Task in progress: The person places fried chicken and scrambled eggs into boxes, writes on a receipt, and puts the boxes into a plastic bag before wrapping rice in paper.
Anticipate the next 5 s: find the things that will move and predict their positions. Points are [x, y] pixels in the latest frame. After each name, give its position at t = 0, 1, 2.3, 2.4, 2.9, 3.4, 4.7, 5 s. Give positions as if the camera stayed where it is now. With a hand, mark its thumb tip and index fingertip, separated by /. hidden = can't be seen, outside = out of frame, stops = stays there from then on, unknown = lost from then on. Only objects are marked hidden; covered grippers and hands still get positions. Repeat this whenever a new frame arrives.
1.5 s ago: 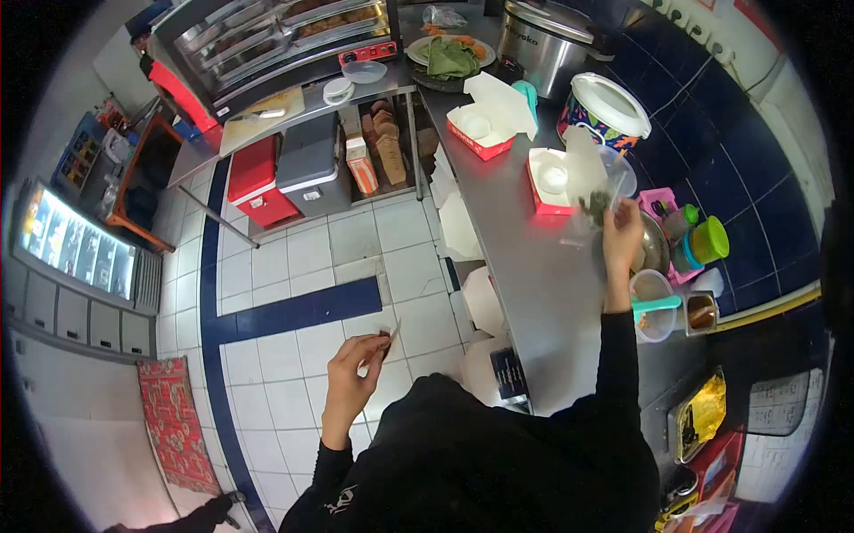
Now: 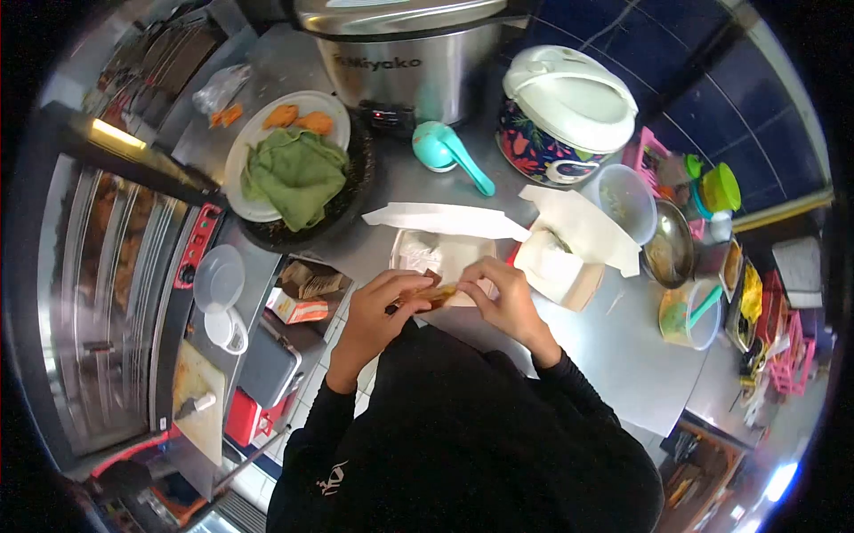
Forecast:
fried chicken drumstick: [280, 117] [280, 117] [280, 117] [280, 117] [291, 119] [275, 115] [465, 266] [465, 266]
clear plastic glove: hidden hidden [190, 179] [248, 125] [286, 117] [270, 108] [244, 120] [257, 120]
left hand: [423, 300]/[425, 281] [262, 320]/[255, 306] [219, 191]/[224, 191] [272, 143]/[279, 140] [298, 123]/[306, 113] [286, 112]/[283, 113] [261, 127]/[250, 98] [265, 129]/[270, 114]
right hand: [464, 288]/[468, 282] [510, 242]/[508, 234] [498, 280]/[486, 266] [554, 302]/[546, 284] [588, 317]/[581, 302] [550, 293]/[539, 287] [568, 314]/[564, 306] [574, 353]/[571, 345]

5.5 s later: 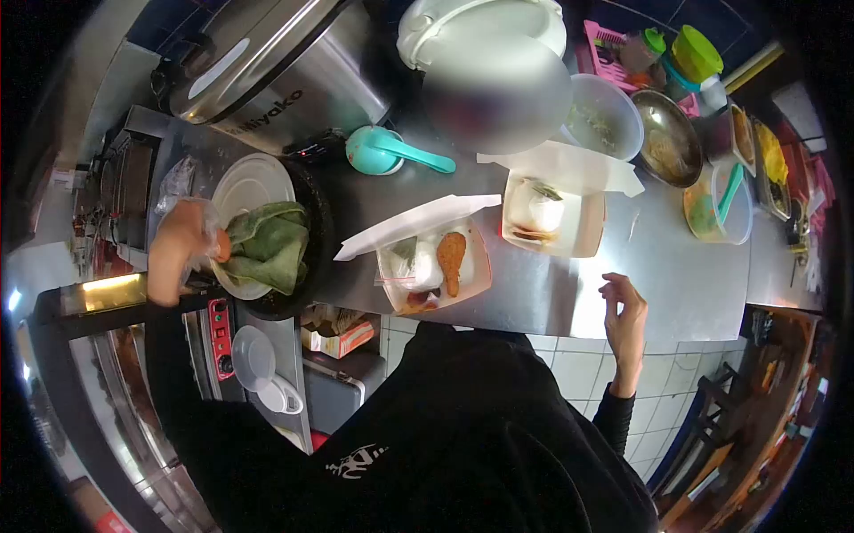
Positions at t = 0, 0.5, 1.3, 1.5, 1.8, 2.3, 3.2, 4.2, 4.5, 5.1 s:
red and white takeaway box: [431, 260] [431, 260] [431, 260] [431, 260] [431, 260] [431, 260] [431, 260] [749, 290] [774, 279] [780, 274]
red and white takeaway box: [554, 211] [554, 211] [554, 211] [554, 211] [554, 211] [554, 211] [554, 211] [770, 295] [788, 281] [793, 276]
fried chicken piece: [219, 245] hidden hidden hidden hidden hidden [785, 287] stops
clear plastic glove: [198, 229] [591, 223] [252, 451] [291, 497] [314, 493] [288, 472] hidden hidden hidden hidden
white-handled knife: [276, 463] [276, 463] [276, 463] [276, 463] [277, 474] [285, 495] [305, 510] hidden hidden hidden
left hand: [214, 247]/[206, 233] [588, 229]/[578, 226] [251, 451]/[235, 447] [284, 495]/[281, 496] [316, 490]/[306, 490] [284, 470]/[277, 468] [370, 294]/[370, 281] [726, 275]/[714, 272] [755, 262]/[745, 262] [809, 217]/[807, 217]
right hand: [612, 291]/[607, 277] [634, 298]/[631, 287] [316, 360]/[312, 359] [266, 440]/[263, 440] [284, 448]/[272, 447] [289, 463]/[282, 460] [631, 242]/[642, 231] [773, 301]/[771, 299] [791, 285]/[786, 283] [772, 191]/[770, 184]

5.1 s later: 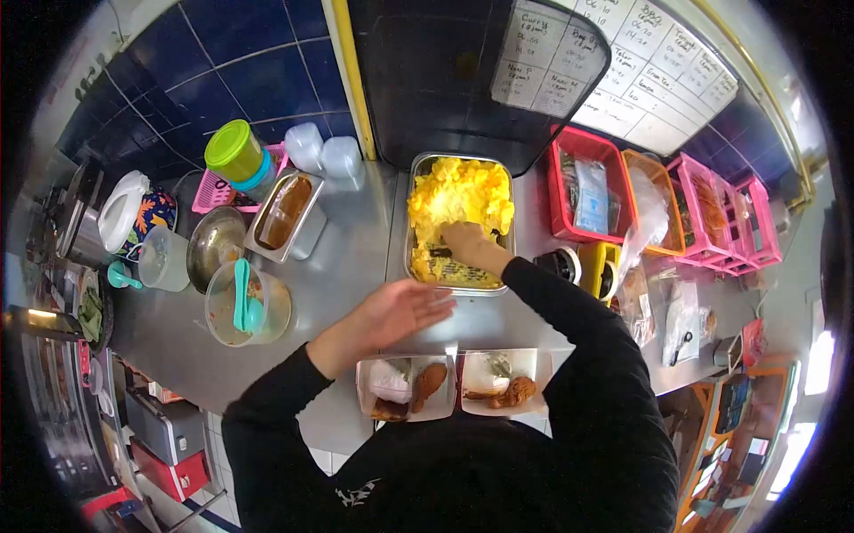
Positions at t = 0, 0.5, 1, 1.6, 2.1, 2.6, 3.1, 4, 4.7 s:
black serving spoon: [444, 251] [501, 191] [500, 212] [490, 226] [482, 277] [462, 245] [473, 272] [573, 371] [591, 329]
left hand: [422, 286]/[441, 286] [448, 288]/[454, 293] [448, 275]/[455, 276] [455, 272]/[462, 268] [455, 270]/[460, 271] [452, 273]/[460, 271] [444, 272]/[457, 272] [431, 270]/[444, 282] [421, 275]/[436, 280]
right hand: [447, 252]/[447, 242] [507, 202]/[506, 192] [505, 237]/[501, 230] [494, 246]/[492, 241] [495, 277]/[493, 279] [473, 257]/[466, 251] [489, 272]/[484, 270] [597, 390]/[590, 379] [606, 363]/[604, 345]

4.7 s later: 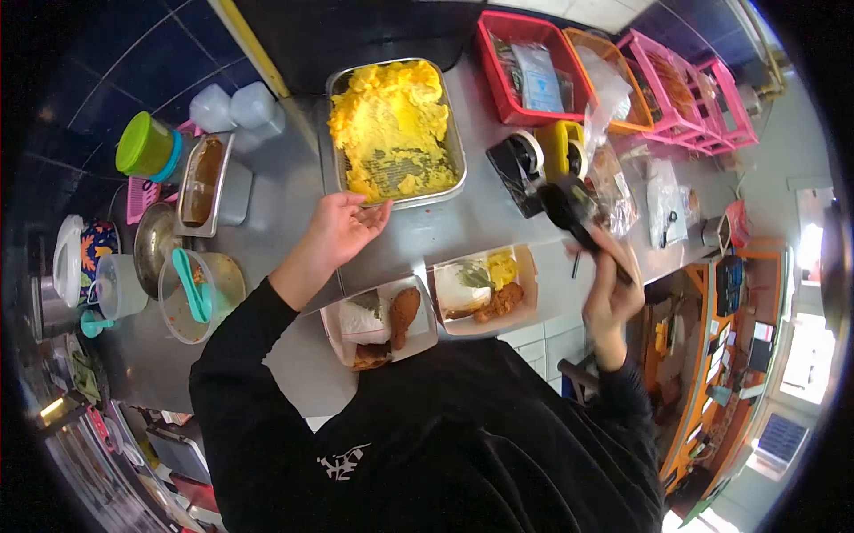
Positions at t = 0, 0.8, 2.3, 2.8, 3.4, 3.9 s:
black serving spoon: [570, 213] [391, 177] [408, 179] [406, 178] [461, 234] [381, 300]
left hand: [357, 195]/[377, 198] [350, 194]/[369, 194] [325, 190]/[328, 193] [358, 203]/[366, 210] [323, 322]/[319, 300] [311, 300]/[309, 290]
right hand: [599, 252]/[591, 230] [406, 184]/[400, 183] [410, 159]/[416, 171] [412, 149]/[405, 164] [504, 192]/[468, 207] [423, 337]/[399, 325]

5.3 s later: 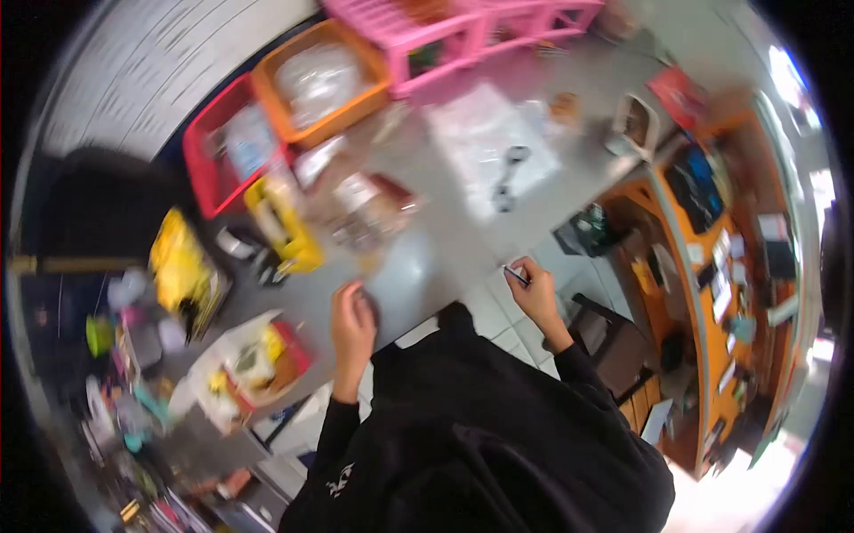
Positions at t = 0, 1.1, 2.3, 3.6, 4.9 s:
black pen: [515, 276] [670, 314] [708, 358] hidden [448, 382]
paper receipt: [514, 268] [683, 306] [724, 344] [722, 338] [362, 411]
left hand: [358, 300]/[357, 285] [751, 265]/[767, 261] [721, 281]/[725, 286] [716, 328]/[706, 336] [370, 413]/[349, 410]
right hand: [506, 273]/[508, 268] [680, 309]/[683, 309] [720, 347]/[724, 351] [727, 340]/[738, 343] [448, 407]/[441, 389]

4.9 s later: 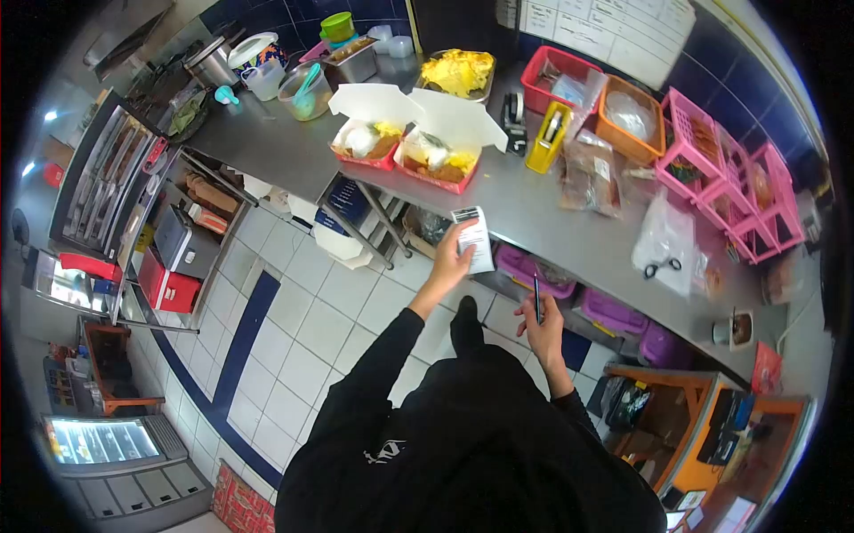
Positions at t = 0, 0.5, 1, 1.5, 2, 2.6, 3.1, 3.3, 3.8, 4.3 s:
red and white takeaway box: [442, 153] [438, 139] [442, 126] [447, 134] stops
black pen: [538, 297] [479, 153] [477, 110] [490, 166] [469, 171] [478, 172] [476, 177] [475, 178] [487, 178] [489, 164]
paper receipt: [472, 239] [444, 196] [452, 186] [460, 176] stops
left hand: [472, 247]/[476, 222] [423, 194]/[423, 179] [451, 174]/[446, 161] [458, 180]/[445, 159] [457, 185]/[441, 158] [460, 187]/[443, 157] [459, 190]/[443, 159] [460, 190]/[443, 158] [461, 190]/[444, 157] [409, 157]/[397, 149]
right hand: [525, 304]/[534, 290] [465, 166]/[488, 145] [480, 120]/[486, 102] [480, 165]/[480, 160] [461, 174]/[462, 169] [465, 177]/[466, 172] [468, 180]/[470, 176] [466, 180]/[468, 176] [473, 180]/[474, 176] [499, 170]/[494, 157]

